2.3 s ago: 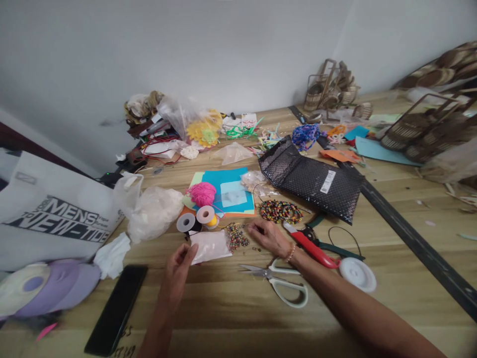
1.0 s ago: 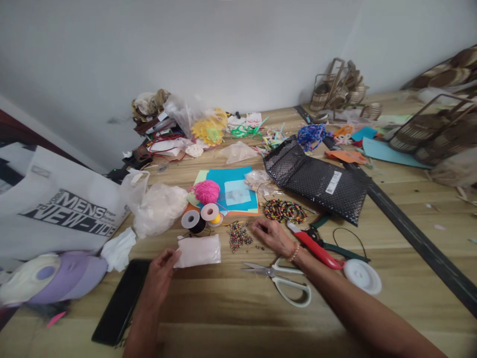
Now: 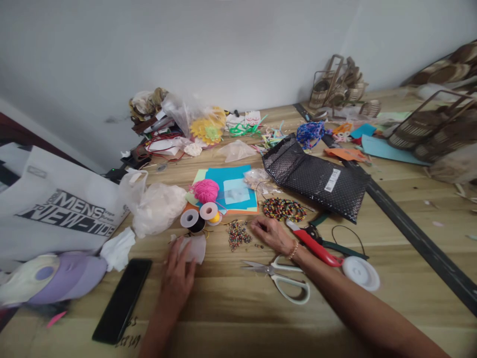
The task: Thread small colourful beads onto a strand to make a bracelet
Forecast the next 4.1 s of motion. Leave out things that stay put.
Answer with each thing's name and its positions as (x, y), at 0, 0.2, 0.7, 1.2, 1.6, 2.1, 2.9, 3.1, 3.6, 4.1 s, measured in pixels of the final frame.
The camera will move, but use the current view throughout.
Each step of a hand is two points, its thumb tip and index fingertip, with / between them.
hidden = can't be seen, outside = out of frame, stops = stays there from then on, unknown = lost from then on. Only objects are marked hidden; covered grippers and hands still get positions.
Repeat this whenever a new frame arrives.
thin beading strand: (247, 224) (248, 223) (247, 223) hidden hidden hidden (250, 223) (247, 230) (250, 233) (266, 225)
pile of small colourful beads: (238, 234) (238, 234) (238, 234) (242, 234) (246, 236) (246, 236) (244, 242) stops
left hand: (193, 257)/(192, 241) (205, 261)/(202, 240) (207, 250)/(202, 232) (241, 237)/(237, 218) (247, 242)/(251, 223) (244, 242)/(251, 225) (244, 236)/(246, 224) (256, 243)/(253, 236) (248, 234)/(246, 241) (232, 224)/(230, 232)
right hand: (253, 227)/(254, 233) (253, 226)/(254, 233) (254, 226)/(254, 233) (265, 247)/(264, 245) (258, 241)/(254, 239) (255, 238)/(250, 233) (253, 225)/(249, 230) (251, 233)/(250, 234) (252, 238)/(250, 237) (310, 222)/(311, 227)

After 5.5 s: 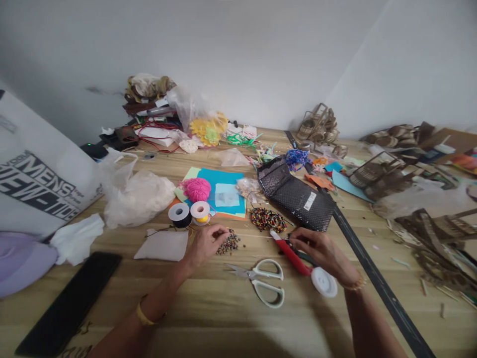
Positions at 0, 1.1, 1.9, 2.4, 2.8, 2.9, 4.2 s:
thin beading strand: (259, 237) (242, 239) stops
left hand: (228, 233)/(227, 238) (237, 240)/(239, 245) (235, 239)/(236, 242) (235, 247)/(238, 248) (236, 246)/(238, 248) (236, 246)/(238, 248) (234, 238)/(238, 237)
right hand: (293, 241)/(292, 247) (245, 242)/(243, 244) (241, 240)/(241, 243) (244, 239)/(245, 243) stops

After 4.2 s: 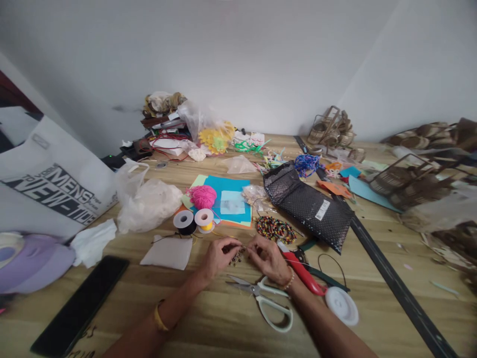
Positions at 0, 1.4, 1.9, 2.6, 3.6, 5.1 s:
right hand: (248, 250)/(249, 256) (246, 252)/(243, 257) (245, 251)/(243, 255) (246, 250)/(243, 254) (245, 251)/(243, 254) (241, 257)/(244, 256)

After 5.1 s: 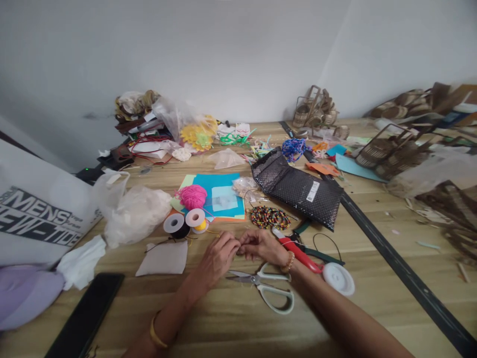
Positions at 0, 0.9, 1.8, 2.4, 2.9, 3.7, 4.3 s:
thin beading strand: (241, 245) (239, 245) (240, 239) (241, 238) (243, 235) (241, 236) (238, 237)
left hand: (236, 246)/(240, 249) (237, 245)/(238, 252) (236, 252)/(239, 256) (232, 243)/(233, 245) (234, 250)/(238, 248) (235, 243)/(237, 245) (236, 236)/(232, 241)
right hand: (237, 251)/(240, 250) (239, 249)/(241, 250) (240, 240)/(243, 243) (242, 238)/(244, 242) (244, 234)/(247, 239) (243, 236)/(245, 240) (244, 242)/(241, 244)

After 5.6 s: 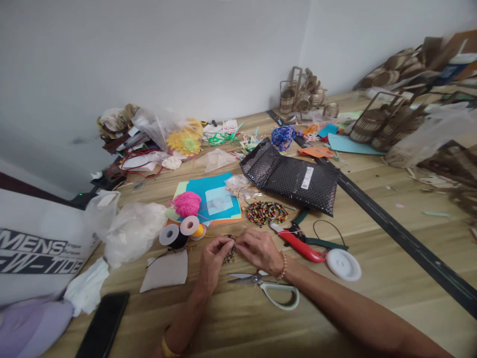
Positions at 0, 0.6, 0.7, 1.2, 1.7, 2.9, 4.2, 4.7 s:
left hand: (234, 243)/(233, 246) (235, 245)/(234, 247) (235, 245)/(233, 248) (234, 244)/(233, 250) (232, 243)/(232, 248) (233, 246)/(233, 252) (233, 246)/(232, 254) (233, 245)/(232, 257)
right hand: (237, 244)/(237, 247) (237, 245)/(234, 245) (237, 245)/(235, 245) (237, 244)/(236, 247) (236, 245)/(235, 248) (233, 255)/(233, 246) stops

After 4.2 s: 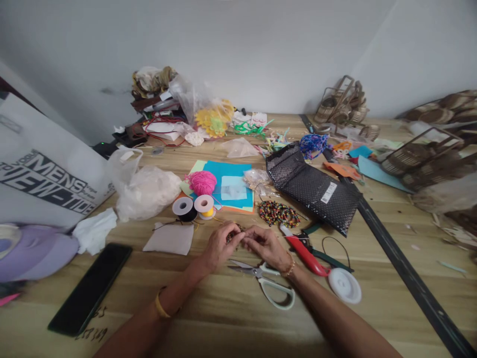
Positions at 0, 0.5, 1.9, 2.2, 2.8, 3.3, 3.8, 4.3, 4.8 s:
thin beading strand: (244, 235) (243, 235) (253, 226) (255, 226) (255, 225) (245, 230) stops
left hand: (243, 234)/(240, 241) (242, 233)/(239, 245) (238, 239)/(239, 243) (239, 239)/(241, 243) (241, 240)/(241, 244) (238, 227)/(235, 227) (240, 230)/(237, 230) stops
right hand: (243, 240)/(243, 244) (242, 242)/(242, 232) (256, 226)/(258, 230) (260, 222)/(261, 227) (259, 223)/(260, 228) (248, 233)/(250, 239) (247, 237)/(249, 242) stops

